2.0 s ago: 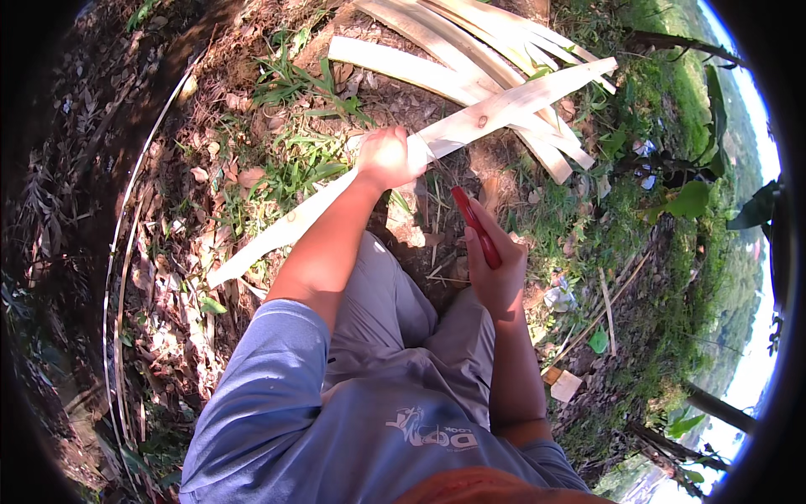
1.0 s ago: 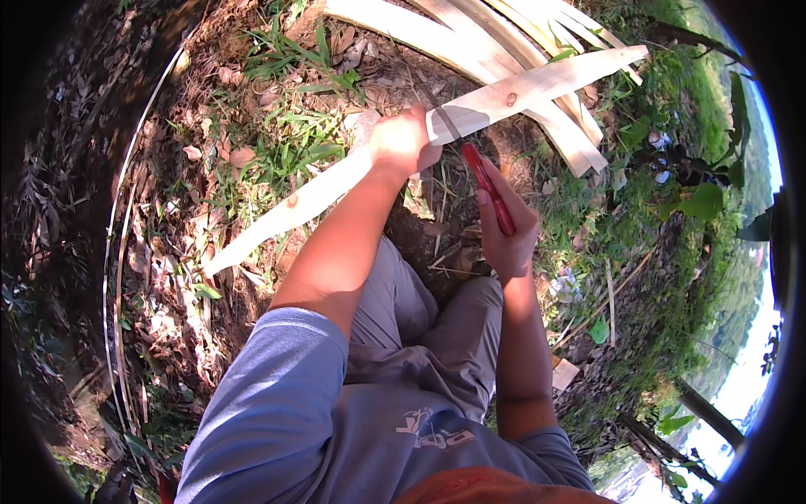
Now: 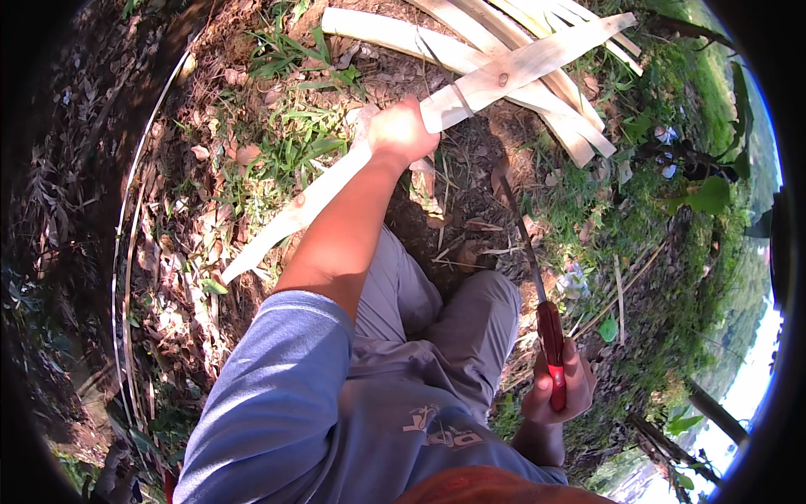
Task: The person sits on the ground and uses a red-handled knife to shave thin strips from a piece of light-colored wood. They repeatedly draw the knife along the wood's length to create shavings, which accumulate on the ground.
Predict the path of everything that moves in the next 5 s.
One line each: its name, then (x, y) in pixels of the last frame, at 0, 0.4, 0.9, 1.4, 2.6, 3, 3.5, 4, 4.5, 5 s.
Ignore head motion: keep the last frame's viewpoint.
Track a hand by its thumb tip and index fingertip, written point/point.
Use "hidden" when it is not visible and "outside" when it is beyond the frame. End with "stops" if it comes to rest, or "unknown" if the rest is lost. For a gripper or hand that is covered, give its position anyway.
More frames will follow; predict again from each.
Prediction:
red-handled hand saw: (525, 239) outside outside outside (447, 84) (416, 103) (431, 97) (437, 99) (489, 211) (440, 102)
shorter pale wooden slat: (460, 57) (460, 57) (453, 45) (480, 16) (501, 45) stops
right hand: (537, 377)/(569, 333) (460, 59)/(459, 36) (450, 52)/(449, 35) (449, 17)/(470, 18) (480, 146)/(488, 114) (440, 166)/(445, 126) (451, 162)/(466, 118) (462, 153)/(463, 123) (520, 301)/(529, 268) (462, 154)/(465, 123)

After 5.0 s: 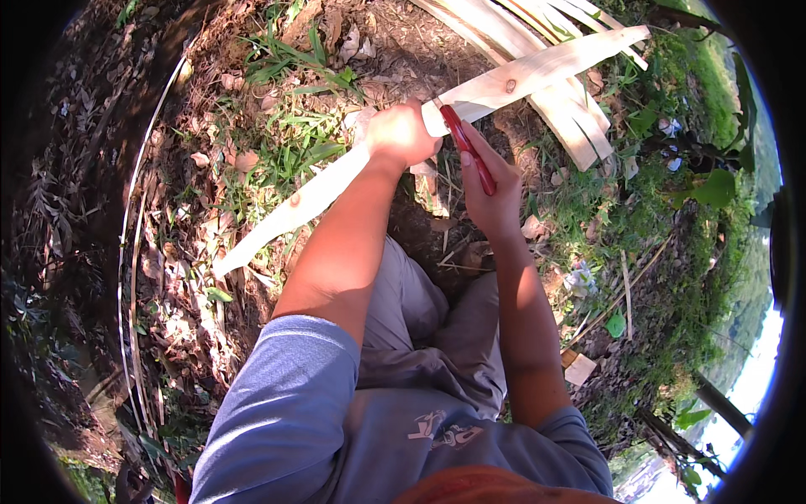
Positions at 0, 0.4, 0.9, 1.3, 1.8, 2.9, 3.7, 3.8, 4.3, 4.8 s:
red-handled hand saw: (440, 102) (501, 211) (425, 84) (498, 210) (436, 101) (494, 192) (481, 168) (489, 192) (440, 101) (478, 173)
right hand: (465, 156)/(467, 123) (538, 306)/(545, 273) (454, 127)/(456, 99) (531, 304)/(541, 271) (468, 154)/(468, 124) (526, 272)/(534, 242) (509, 231)/(511, 205) (516, 268)/(524, 237) (468, 144)/(469, 115) (511, 249)/(515, 219)

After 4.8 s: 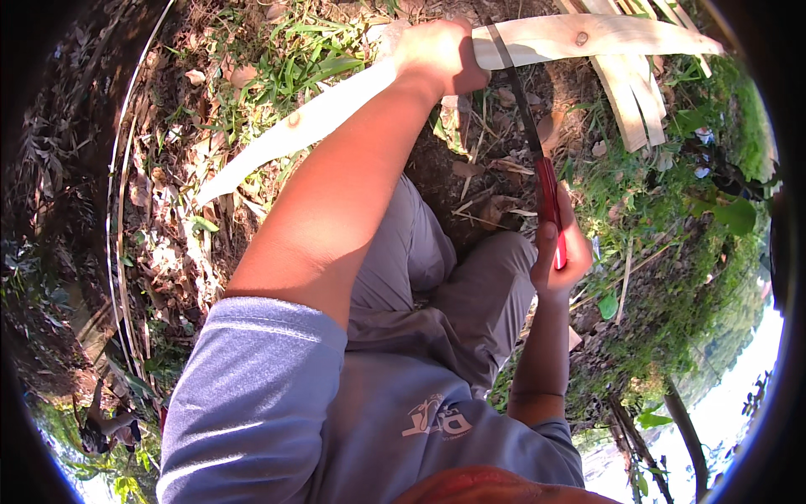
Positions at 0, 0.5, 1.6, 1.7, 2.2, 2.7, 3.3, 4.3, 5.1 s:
red-handled hand saw: (529, 126) (535, 130) (546, 202) (553, 172) (498, 20) (532, 124) (522, 60) (537, 207) (534, 218)
right hand: (548, 224)/(560, 191) (553, 213)/(562, 182) (554, 308)/(578, 270) (559, 277)/(577, 236) (495, 117)/(522, 62) (543, 236)/(563, 201) (541, 146)/(555, 110) (536, 308)/(558, 279) (530, 322)/(550, 297)

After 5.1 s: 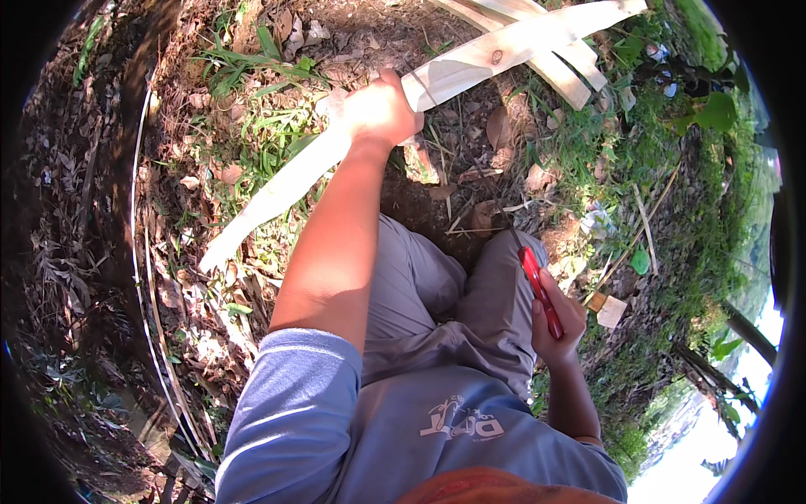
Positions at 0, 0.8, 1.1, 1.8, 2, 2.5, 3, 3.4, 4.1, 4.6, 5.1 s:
red-handled hand saw: (504, 212) (499, 200) (424, 82) (461, 143) (405, 50) (489, 191) (412, 65) (431, 80) (404, 67) (623, 209) (558, 272)
long pale wooden plank with knots: (390, 103) (392, 103) (391, 107) (391, 105) (391, 105) (393, 103) (389, 105) (393, 108) (382, 110) (369, 177) (360, 193)
left hand: (412, 116)/(385, 89) (408, 109)/(389, 94) (411, 115)/(391, 94) (406, 113)/(389, 94) (412, 116)/(389, 93) (408, 110)/(392, 90) (412, 116)/(389, 91) (408, 121)/(394, 94) (406, 123)/(386, 86) (385, 166)/(383, 149) (389, 204)/(357, 183)
right hand: (536, 303)/(543, 274) (537, 296)/(544, 266) (455, 141)/(456, 106) (498, 220)/(502, 187) (430, 101)/(434, 70) (523, 288)/(533, 259) (443, 112)/(443, 80) (450, 135)/(459, 102) (425, 132)/(439, 91) (620, 337)/(649, 294) (562, 380)/(587, 341)

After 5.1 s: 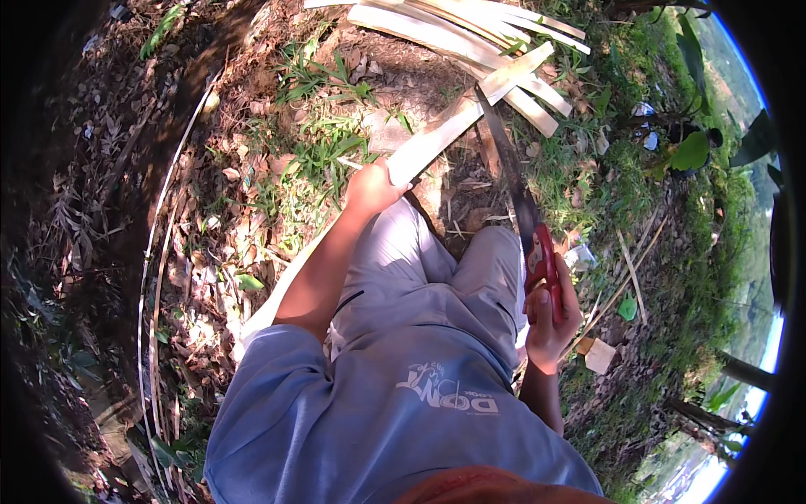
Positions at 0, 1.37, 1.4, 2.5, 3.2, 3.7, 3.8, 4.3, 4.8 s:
red-handled hand saw: (520, 195) (411, 149) (409, 148) (383, 129) (377, 143) (375, 143) (378, 143) (450, 193) (388, 145)
long pale wooden plank with knots: (387, 179) (398, 195) (398, 196) (386, 188) (380, 182) stops
left hand: (406, 188)/(385, 173) (404, 195)/(398, 184) (405, 196)/(398, 184) (411, 182)/(386, 173) (409, 179)/(380, 170) stops
right hand: (542, 290)/(556, 257) (450, 191)/(452, 170) (448, 189)/(450, 168) (413, 164)/(411, 140) (416, 167)/(415, 152) (413, 166)/(408, 150) (415, 167)/(412, 149) (500, 231)/(494, 208) (430, 170)/(424, 156)

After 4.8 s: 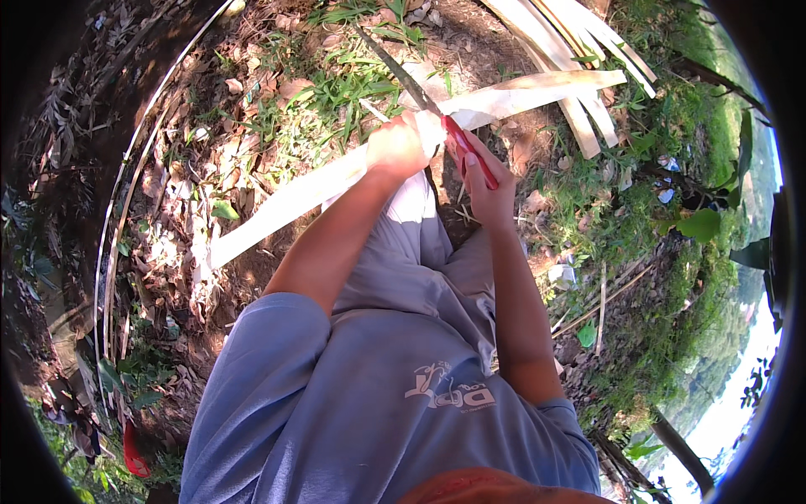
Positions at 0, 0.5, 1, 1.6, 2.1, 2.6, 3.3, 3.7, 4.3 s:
red-handled hand saw: (431, 108) (468, 176) (464, 174) (431, 99) (495, 218) (452, 134) (432, 99) (492, 230) (457, 138)
right hand: (469, 154)/(466, 135) (503, 233)/(505, 211) (493, 234)/(496, 212) (460, 134)/(461, 118) (530, 282)/(532, 256) (475, 192)/(477, 172) (457, 133)/(461, 118) (521, 298)/(527, 273) (479, 197)/(482, 177)

